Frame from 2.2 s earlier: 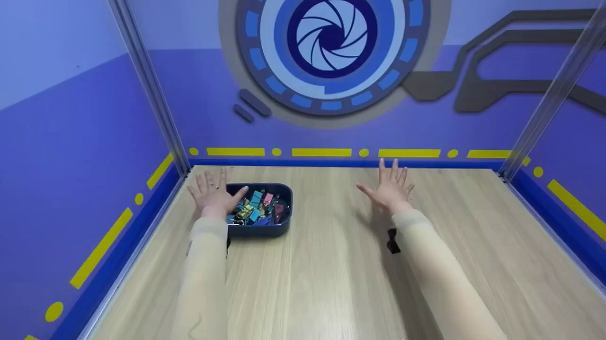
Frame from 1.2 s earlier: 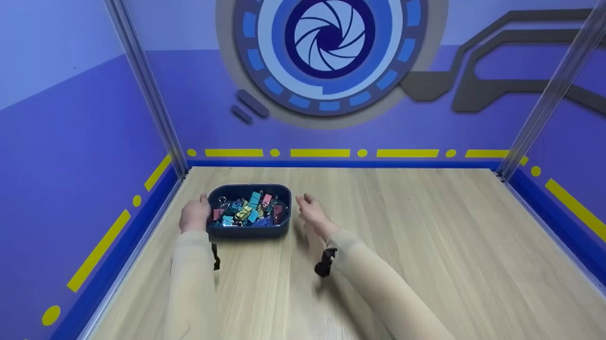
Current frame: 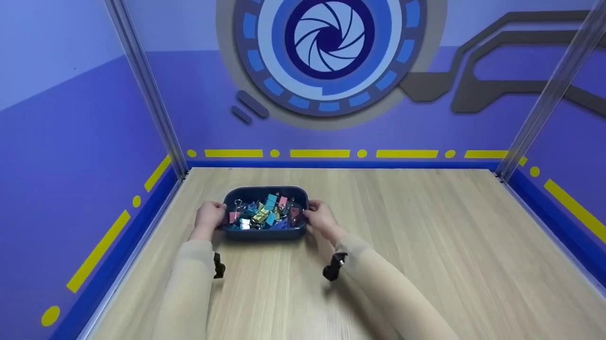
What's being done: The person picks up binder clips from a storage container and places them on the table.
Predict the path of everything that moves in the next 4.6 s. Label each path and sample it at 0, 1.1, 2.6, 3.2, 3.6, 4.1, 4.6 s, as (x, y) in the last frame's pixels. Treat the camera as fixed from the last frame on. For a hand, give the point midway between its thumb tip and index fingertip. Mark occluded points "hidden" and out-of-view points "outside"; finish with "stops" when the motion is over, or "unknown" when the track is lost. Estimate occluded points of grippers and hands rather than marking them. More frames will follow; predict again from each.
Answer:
dark blue storage container: (265, 214) (321, 231) (336, 243) stops
left hand: (229, 210) (282, 227) (292, 238) stops
right hand: (309, 211) (368, 230) (383, 241) (383, 242) (382, 240) (384, 240) (386, 224)

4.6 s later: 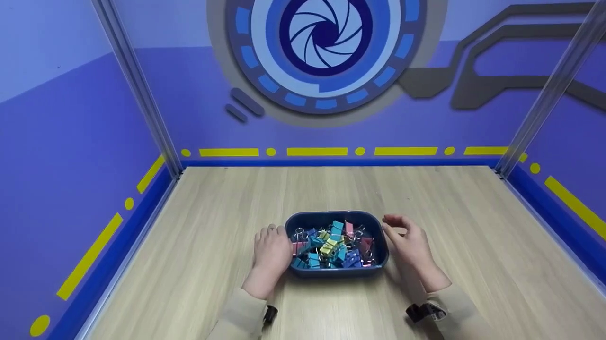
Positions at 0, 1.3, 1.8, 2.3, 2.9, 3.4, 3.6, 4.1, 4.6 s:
yellow binder clip: hidden (340, 241) (341, 238) (343, 233) (369, 214) (393, 210) (395, 215) (393, 223) (391, 223)
right hand: (386, 225) (350, 246) (351, 238) (355, 232) (382, 212) (405, 209) (406, 213) (403, 220) (400, 220)

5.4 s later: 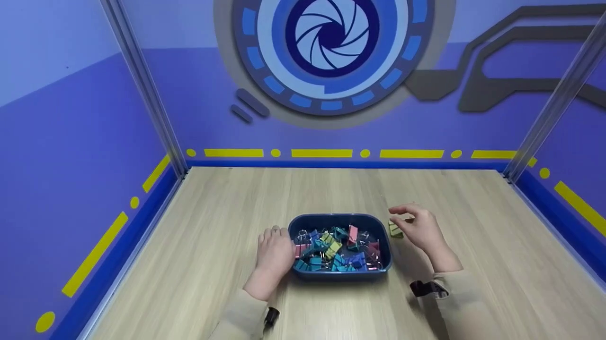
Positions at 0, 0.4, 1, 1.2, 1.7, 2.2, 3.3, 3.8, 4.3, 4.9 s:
teal binder clip: (339, 263) (339, 263) (339, 263) (338, 262) (340, 246) (338, 249) (348, 230) (407, 200) (431, 213) (420, 229)
right hand: (394, 217) (373, 243) (350, 266) (348, 264) (352, 241) (348, 250) (360, 230) (418, 202) (442, 212) (428, 228)

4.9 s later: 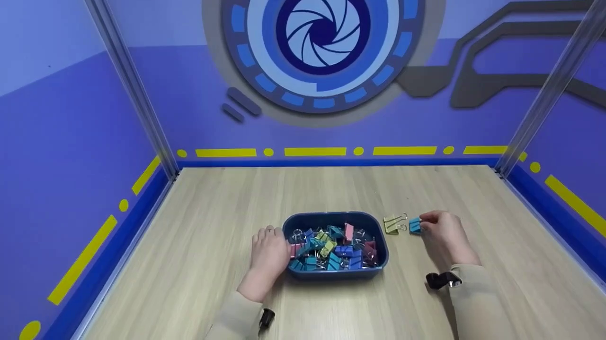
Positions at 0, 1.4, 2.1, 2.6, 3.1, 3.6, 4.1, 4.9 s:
teal binder clip: (336, 231) (336, 231) (336, 231) (336, 231) (336, 231) (329, 232) (326, 229) (346, 216)
right hand: (423, 224) (417, 204) (371, 220) (347, 241) (345, 241) (338, 239) (336, 231) (357, 217)

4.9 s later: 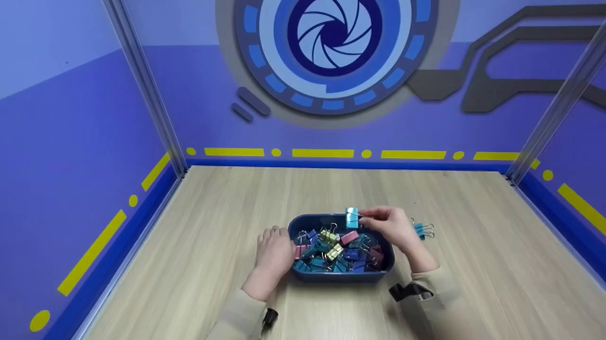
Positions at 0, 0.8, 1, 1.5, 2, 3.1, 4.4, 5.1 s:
teal binder clip: (352, 218) (428, 208) (447, 216) (448, 229) (445, 235) stops
right hand: (363, 220) (437, 209) (456, 217) (460, 230) (457, 236) (442, 210) (349, 237) (348, 236)

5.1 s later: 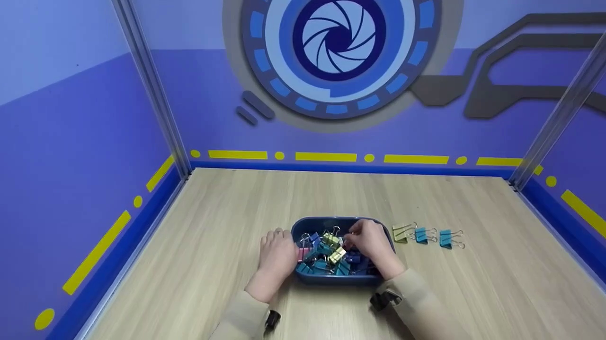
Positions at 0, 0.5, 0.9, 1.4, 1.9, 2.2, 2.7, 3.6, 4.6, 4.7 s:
pink binder clip: (347, 243) (345, 239) (345, 234) (351, 228) (377, 215) (399, 212) (410, 239) (399, 241) stops
right hand: (351, 239) (353, 236) (355, 233) (363, 227) (390, 213) (411, 211) (416, 236) (408, 242) (413, 225) (409, 222)

